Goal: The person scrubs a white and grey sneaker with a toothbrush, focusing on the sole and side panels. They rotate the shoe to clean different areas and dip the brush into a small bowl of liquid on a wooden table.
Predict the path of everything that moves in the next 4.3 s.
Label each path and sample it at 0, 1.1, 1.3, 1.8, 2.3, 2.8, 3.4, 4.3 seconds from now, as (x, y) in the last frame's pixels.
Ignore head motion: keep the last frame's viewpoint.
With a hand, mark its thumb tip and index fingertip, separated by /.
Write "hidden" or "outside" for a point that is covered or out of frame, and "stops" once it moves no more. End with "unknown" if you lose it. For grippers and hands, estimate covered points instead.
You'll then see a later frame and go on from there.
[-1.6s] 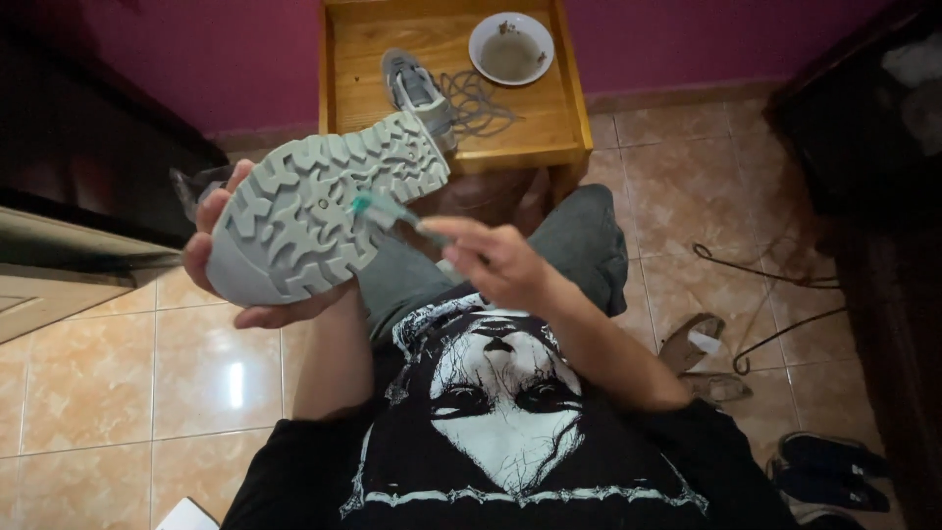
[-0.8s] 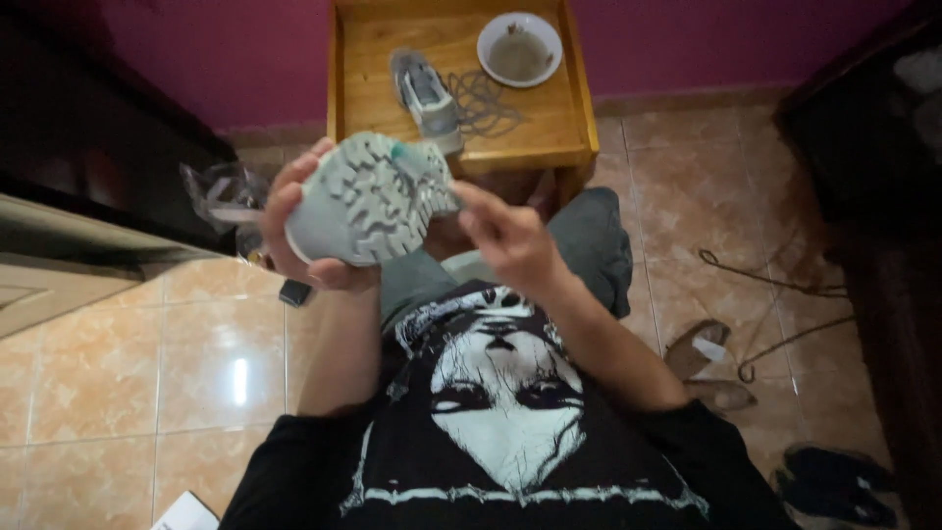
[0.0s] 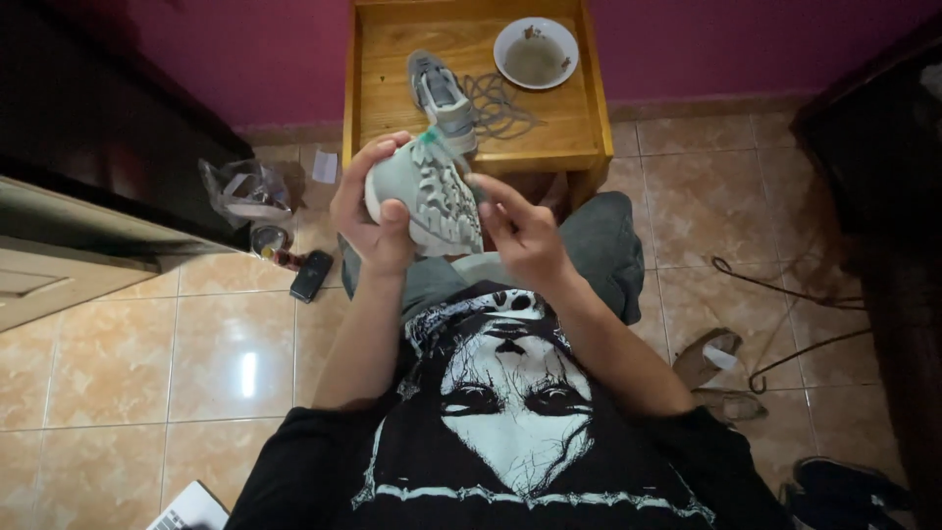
white and grey sneaker: (422, 194) (427, 200) (412, 194) (377, 194) (390, 195) (411, 200) (418, 189) (417, 185)
toothbrush with green bristles: (455, 163) (463, 188) (450, 232) (473, 181) (482, 168) (472, 179) (469, 164) (460, 164)
left hand: (398, 215)/(393, 144) (394, 217)/(400, 150) (360, 226)/(366, 154) (286, 261)/(274, 186) (306, 265)/(297, 178) (365, 257)/(355, 174) (353, 188)/(352, 141) (410, 186)/(396, 144)
right hand: (485, 209)/(468, 180) (479, 205)/(468, 189) (464, 230)/(459, 219) (488, 197)/(485, 188) (500, 189)/(501, 183) (488, 197)/(484, 192) (494, 195)/(489, 189) (489, 202)/(480, 191)

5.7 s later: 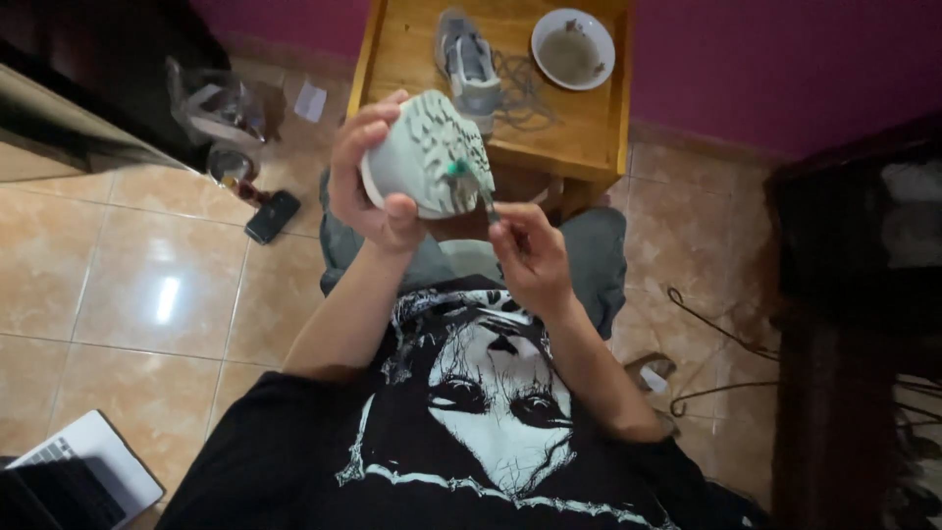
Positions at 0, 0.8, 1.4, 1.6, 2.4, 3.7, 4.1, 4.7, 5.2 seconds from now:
white and grey sneaker: (424, 155) (409, 147) (412, 145) (414, 151) (432, 159) (495, 173) (454, 182) (457, 198) (448, 207)
toothbrush with green bristles: (480, 188) (489, 174) (495, 191) (495, 203) (524, 160) (644, 243) (574, 193) (552, 159) (548, 189)
left hand: (395, 207)/(384, 129) (314, 133)/(299, 95) (315, 132)/(301, 95) (319, 136)/(305, 99) (311, 160)/(333, 96) (394, 203)/(388, 70) (421, 302)/(336, 180) (463, 318)/(368, 218) (429, 349)/(343, 241)
right hand: (497, 233)/(491, 213) (503, 210)/(503, 198) (513, 213)/(512, 198) (508, 229)/(509, 214) (539, 183)/(526, 184) (557, 242)/(618, 208) (581, 221)/(544, 197) (566, 191)/(547, 185) (562, 215)/(545, 218)

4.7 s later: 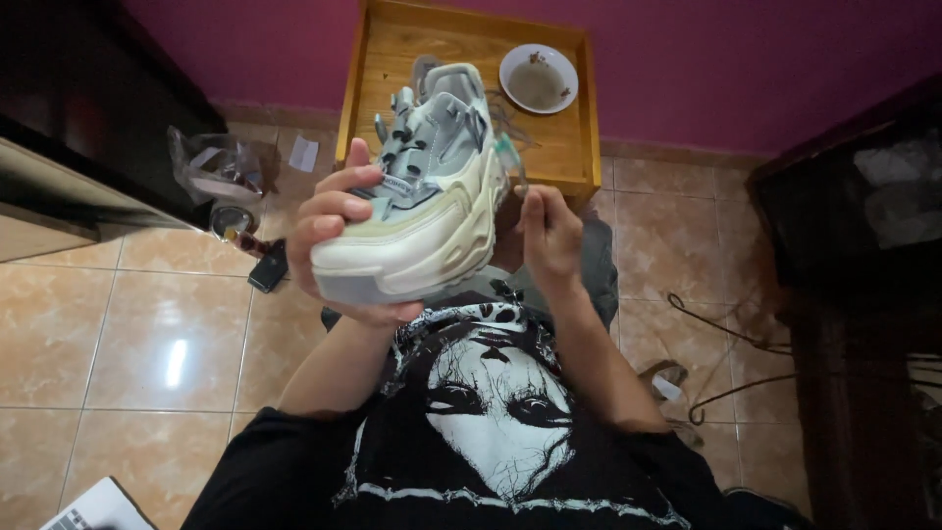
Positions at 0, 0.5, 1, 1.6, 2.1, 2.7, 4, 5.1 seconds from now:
white and grey sneaker: (419, 199) (414, 209) (408, 150) (448, 97) (450, 85) (447, 94) (422, 22) (428, 1)
toothbrush with green bristles: (517, 169) (514, 194) (498, 168) (480, 127) (483, 139) (493, 149) (542, 15) (548, 46)
left hand: (440, 310)/(341, 222) (411, 343)/(322, 247) (437, 183)/(373, 131) (470, 104)/(432, 69) (470, 103)/(433, 77) (465, 119)/(431, 88) (488, 36)/(435, 27) (493, 9)/(410, 26)
right hand: (533, 196)/(516, 193) (531, 216)/(516, 222) (518, 188)/(502, 194) (493, 154)/(483, 145) (491, 161)/(483, 155) (491, 163)/(483, 168) (557, 52)/(556, 17) (552, 87)/(552, 51)

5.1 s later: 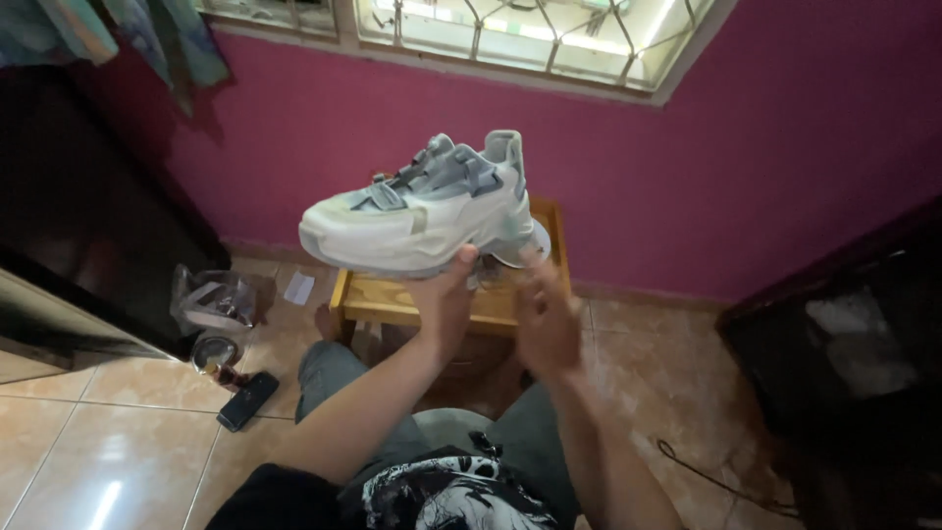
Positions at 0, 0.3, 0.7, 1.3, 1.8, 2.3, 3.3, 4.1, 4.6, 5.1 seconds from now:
white and grey sneaker: (422, 213) (416, 231) (415, 268) (394, 325) (387, 327) (382, 326) (394, 335) (370, 329) (372, 334) (387, 332)
toothbrush with green bristles: (523, 250) (509, 271) (521, 287) (464, 345) (481, 337) (462, 352) (450, 361) (489, 343) (509, 341) (525, 336)
left hand: (476, 228)/(406, 225) (473, 250)/(413, 237) (469, 299)/(409, 273) (447, 348)/(388, 320) (437, 356)/(387, 324) (424, 366)/(385, 334) (446, 356)/(406, 337) (365, 375)/(374, 331) (327, 399)/(364, 328) (394, 371)/(391, 334)
right hand: (527, 282)/(526, 255) (518, 297)/(523, 266) (528, 301)/(519, 311) (475, 390)/(471, 351) (490, 386)/(490, 353) (482, 402)/(479, 370) (470, 405)/(465, 378) (504, 384)/(501, 359) (524, 378)/(520, 352) (536, 371)/(529, 359)

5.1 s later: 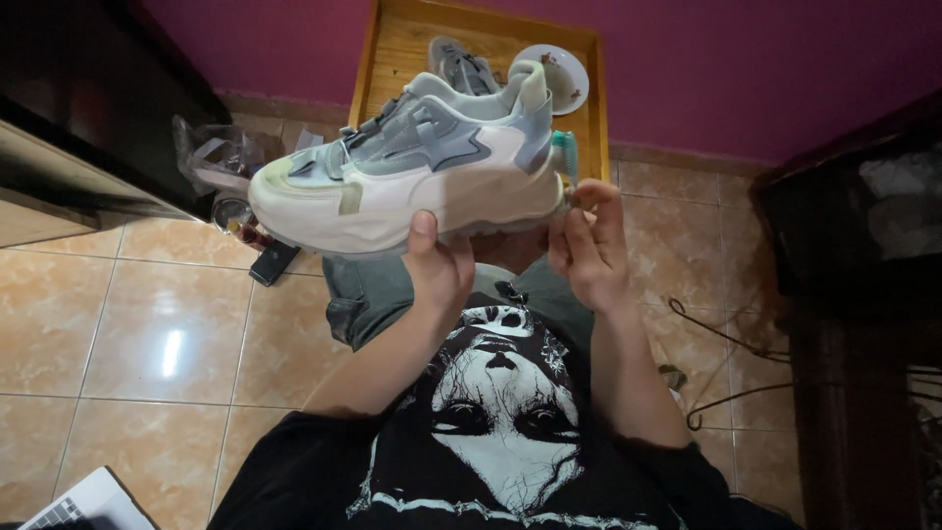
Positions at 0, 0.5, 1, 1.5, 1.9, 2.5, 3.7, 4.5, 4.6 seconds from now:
white and grey sneaker: (412, 169) (413, 173) (412, 165) (421, 162) (453, 162) (502, 214) (510, 248) (514, 239) (519, 239)
toothbrush with green bristles: (570, 171) (564, 175) (543, 186) (548, 202) (538, 237) (546, 243) (593, 200) (564, 188) (571, 182)
left hand: (422, 210)/(415, 173) (411, 210)/(427, 167) (453, 190)/(421, 158) (458, 186)/(418, 156) (457, 205)/(413, 153) (477, 221)/(476, 116) (500, 246)/(526, 149) (500, 232)/(521, 140) (515, 228)/(525, 143)
right hand: (578, 210)/(573, 196) (579, 212)/(569, 197) (564, 220)/(564, 207) (566, 218)/(562, 216) (568, 254)/(559, 240) (576, 251)/(571, 238) (607, 211)/(602, 204) (574, 223)/(566, 213) (582, 217)/(567, 207)

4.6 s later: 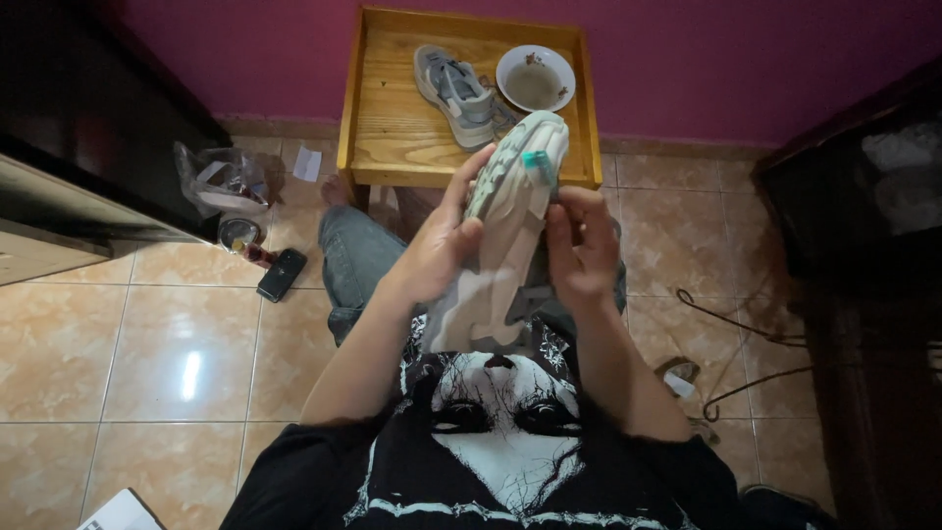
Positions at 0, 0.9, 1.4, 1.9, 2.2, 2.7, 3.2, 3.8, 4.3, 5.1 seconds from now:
white and grey sneaker: (497, 236) (504, 234) (503, 233) (504, 235) (489, 220) (490, 218) (486, 233) (489, 220) (484, 192) (477, 191)
toothbrush with green bristles: (549, 177) (554, 172) (554, 171) (552, 171) (533, 199) (530, 205) (553, 196) (574, 163) (572, 161) (530, 173)
left hand: (490, 224)/(498, 141) (494, 216)/(494, 138) (494, 215)/(494, 138) (498, 213)/(496, 136) (488, 201)/(477, 131) (496, 209)/(478, 128) (502, 236)/(488, 145) (508, 258)/(482, 145) (501, 250)/(464, 137) (490, 237)/(470, 134)
right hand: (562, 210)/(548, 201) (564, 205)/(554, 192) (565, 203)/(554, 191) (560, 202)/(550, 189) (547, 216)/(545, 212) (548, 207)/(557, 214) (567, 211)/(565, 210) (598, 189)/(590, 185) (597, 184)/(589, 181) (545, 191)/(554, 189)

